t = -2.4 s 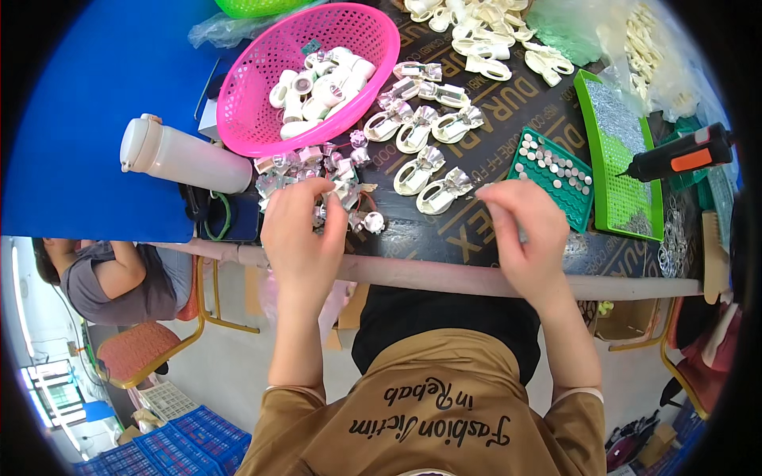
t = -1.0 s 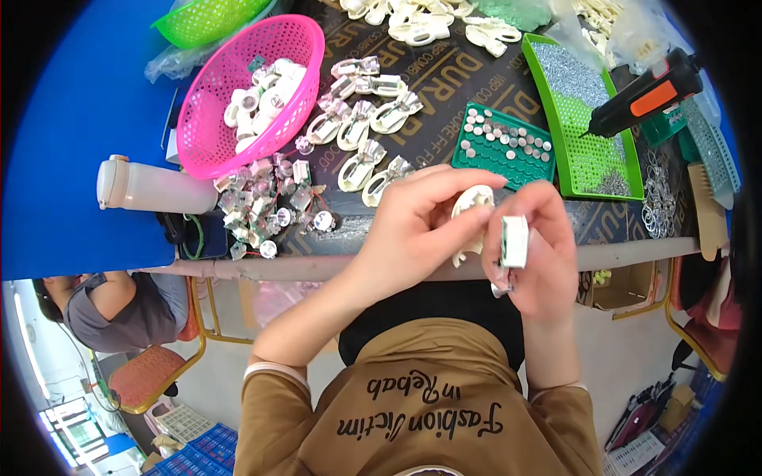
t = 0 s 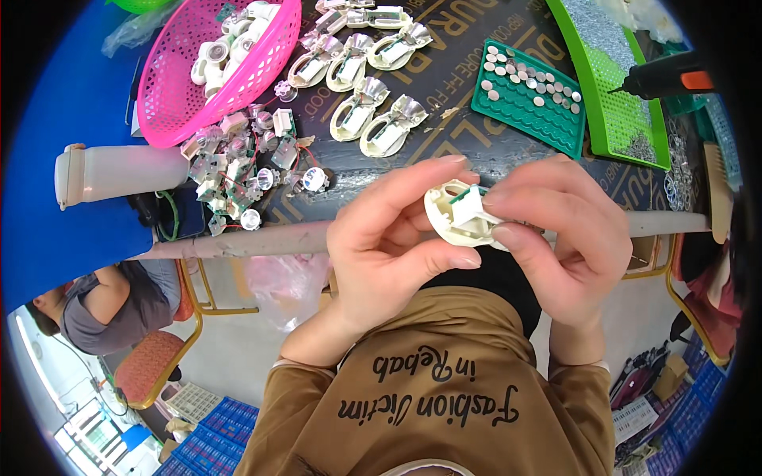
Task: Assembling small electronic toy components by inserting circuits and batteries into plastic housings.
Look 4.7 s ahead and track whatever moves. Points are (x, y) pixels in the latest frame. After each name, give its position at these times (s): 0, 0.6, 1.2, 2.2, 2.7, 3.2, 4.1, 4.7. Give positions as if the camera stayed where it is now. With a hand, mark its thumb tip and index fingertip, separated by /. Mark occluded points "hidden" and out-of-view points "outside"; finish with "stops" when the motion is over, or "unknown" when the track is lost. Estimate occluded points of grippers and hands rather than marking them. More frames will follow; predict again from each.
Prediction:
cream oval plastic housing: (452, 218) (451, 216) (453, 254) (443, 207) (435, 190) (434, 197) (425, 239) (435, 217)
circuit module with wired reflector: (470, 207) (461, 207) (461, 230) (478, 178) (470, 189) (441, 200) (430, 250) (440, 225)
left hand: (470, 262)/(452, 157) (463, 251)/(446, 171) (427, 228)/(453, 192) (444, 208)/(460, 194) (446, 189)/(447, 183) (444, 224)/(433, 162) (435, 271)/(428, 199) (454, 236)/(433, 185)
right hand: (506, 226)/(503, 200) (472, 252)/(470, 196) (480, 254)/(472, 232) (500, 150)/(493, 154) (500, 190)/(501, 178) (485, 189)/(489, 176) (462, 255)/(486, 224) (474, 226)/(490, 172)

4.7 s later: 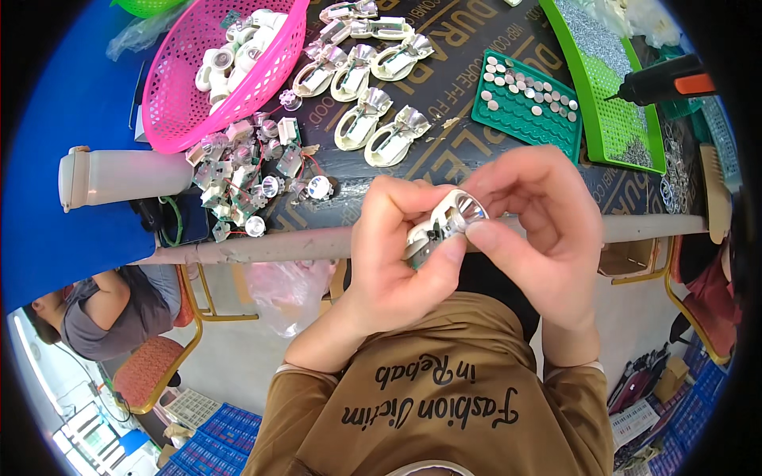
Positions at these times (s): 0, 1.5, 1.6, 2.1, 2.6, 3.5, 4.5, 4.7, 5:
cream oval plastic housing: (438, 225) (437, 171) (441, 164) (450, 159) (439, 148) (431, 150) (450, 156) (445, 154) (433, 149)
circuit module with wired reflector: (443, 232) (428, 168) (432, 162) (438, 154) (425, 136) (417, 136) (433, 144) (428, 145) (423, 147)
silver button battery: hidden (518, 151) (484, 180) hidden hidden hidden hidden hidden hidden
silver button battery: hidden (486, 97) (486, 97) (486, 97) (486, 97) (486, 97) (461, 168) hidden hidden
left hand: (456, 243)/(436, 194) (408, 162)/(440, 120) (411, 153)/(440, 112) (438, 166)/(441, 102) (417, 145)/(426, 94) (416, 149)/(414, 97) (430, 155)/(421, 93) (427, 154)/(414, 92) (437, 165)/(399, 84)
right hand: (476, 233)/(491, 182) (529, 152)/(526, 141) (504, 181)/(505, 167) (478, 202)/(472, 178) (503, 107)/(509, 104) (498, 145)/(493, 116) (487, 190)/(482, 162) (483, 187)/(480, 160) (468, 177)/(466, 152)

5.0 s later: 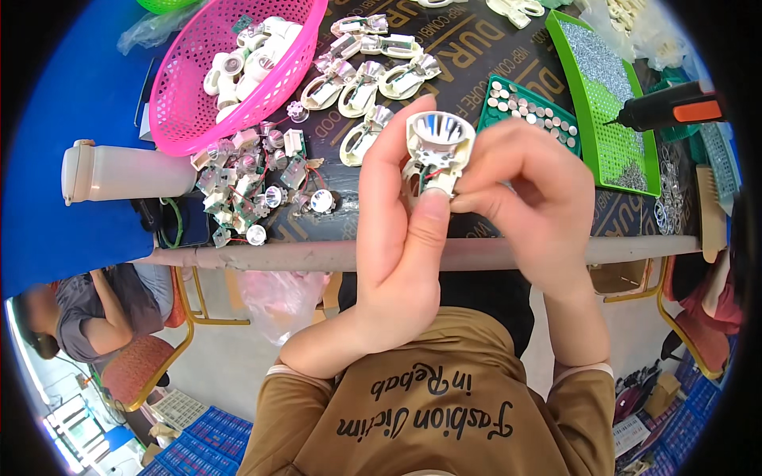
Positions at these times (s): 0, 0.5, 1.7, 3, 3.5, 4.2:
cream oval plastic housing: (438, 170) (432, 176) (478, 184) (474, 188) (472, 190) (421, 237)
circuit module with wired reflector: (429, 168) (425, 179) (476, 182) (473, 185) (468, 185) (426, 235)
left hand: (442, 187)/(409, 105) (438, 200)/(389, 110) (465, 213)/(452, 170) (454, 213)/(448, 176) unknown
right hand: (469, 198)/(469, 175) (439, 195)/(437, 138) (477, 203)/(469, 162) (468, 206)/(466, 169) (466, 207)/(465, 169) (473, 235)/(458, 210)

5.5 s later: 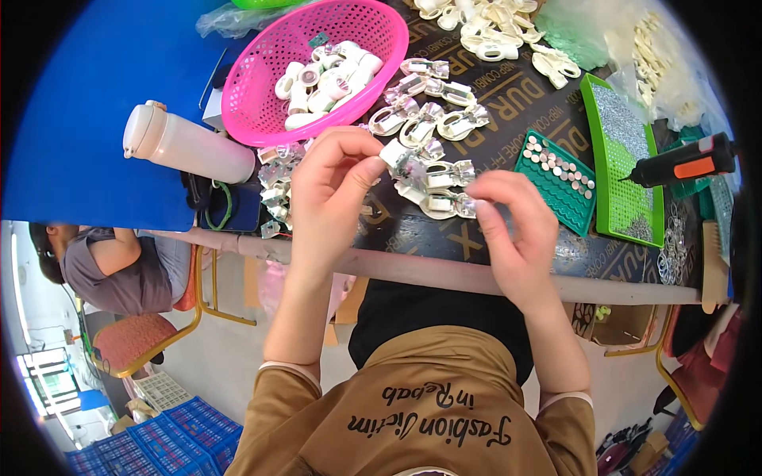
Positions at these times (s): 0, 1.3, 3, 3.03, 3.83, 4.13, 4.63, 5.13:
circuit module with wired reflector: (413, 171) (625, 238) (558, 257) (543, 259) (539, 242) (505, 232) (503, 239) (504, 243)
circuit module with wired reflector: (394, 155) (541, 213) (531, 236) (532, 237) hidden hidden hidden hidden
cream oval plastic housing: hidden hidden (517, 220) (517, 215) (500, 229) (495, 236) (494, 242) (498, 244)
left hand: (381, 160)/(381, 152) (525, 224)/(531, 192) (500, 200)/(506, 190) (505, 203)/(506, 196) (481, 256)/(484, 182) (484, 268)/(485, 190) (487, 279)/(487, 198) (501, 276)/(485, 198)
right hand: (481, 203)/(476, 189) (623, 249)/(627, 215) (565, 259)/(569, 230) (553, 263)/(553, 234) (540, 267)/(561, 244) (515, 255)/(526, 240) (513, 264)/(521, 246) (514, 268)/(526, 249)

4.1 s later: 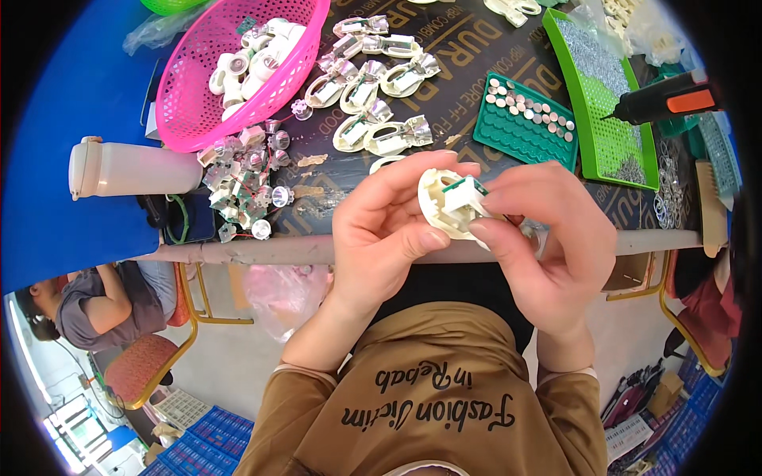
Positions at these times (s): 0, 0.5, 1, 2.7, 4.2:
circuit module with wired reflector: (464, 198) (463, 207) (466, 212) (403, 215) (465, 213)
circuit module with wired reflector: hidden hidden hidden (535, 194) (570, 204)
cream oval plastic housing: (445, 209) (444, 218) (446, 222) (404, 224) (437, 226)
left hand: (450, 242)/(438, 147) (455, 255)/(440, 157) (466, 256)/(439, 157) (395, 250)/(393, 226) (432, 60)/(511, 66)
right hand: (487, 221)/(497, 202) (486, 232)/(491, 210) (488, 237)/(498, 214) (551, 207)/(545, 192) (577, 210)/(565, 173)

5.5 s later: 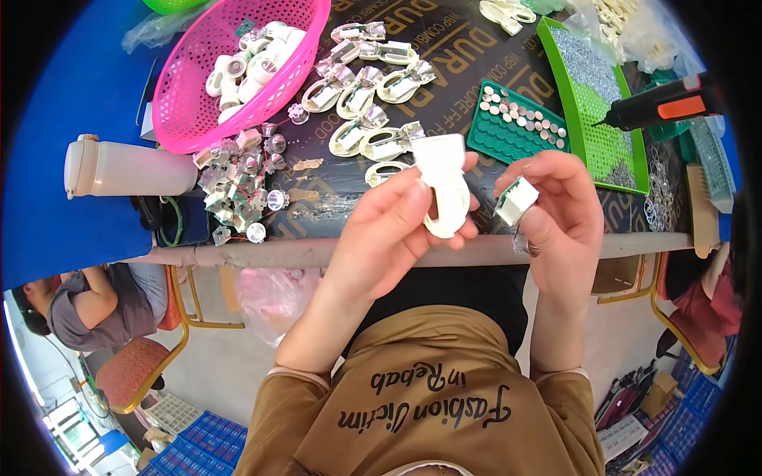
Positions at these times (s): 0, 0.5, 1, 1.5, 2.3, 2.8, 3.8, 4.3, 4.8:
circuit module with wired reflector: (516, 201) (530, 208) (510, 211) (471, 205) (473, 214) (448, 206) (442, 219) (444, 224) (439, 226)
cream oval plastic housing: (443, 184) (490, 194) (454, 210) (455, 221) (458, 227) (443, 220) (437, 232) (438, 238) (432, 239)
left hand: (417, 183)/(459, 162) (487, 242)/(502, 173) (465, 249)/(454, 162) (465, 260)/(452, 171) (468, 267)/(453, 176) (455, 254)/(433, 172) (442, 274)/(422, 179) (435, 290)/(417, 184) (432, 293)/(413, 184)
right hand: (519, 216)/(528, 165) (552, 194)/(521, 181) (521, 223)/(524, 189) (496, 233)/(501, 206) (491, 238)/(499, 211) (495, 243)/(483, 223) (642, 373)/(649, 344) (651, 412)/(664, 372) (685, 361)/(686, 304)

